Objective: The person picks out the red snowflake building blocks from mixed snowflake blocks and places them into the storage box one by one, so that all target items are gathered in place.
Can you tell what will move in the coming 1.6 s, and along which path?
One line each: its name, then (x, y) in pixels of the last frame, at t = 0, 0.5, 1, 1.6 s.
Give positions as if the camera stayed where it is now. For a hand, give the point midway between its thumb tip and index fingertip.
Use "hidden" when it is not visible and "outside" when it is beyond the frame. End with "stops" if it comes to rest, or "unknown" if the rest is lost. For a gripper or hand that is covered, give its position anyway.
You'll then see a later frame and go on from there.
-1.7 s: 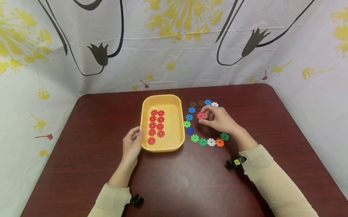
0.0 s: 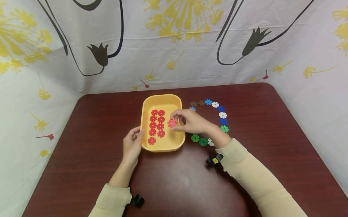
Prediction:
red snowflake building block: (172, 123) (165, 126) (162, 130) (159, 137)
right hand: (175, 125) (168, 128) (165, 132) (162, 139)

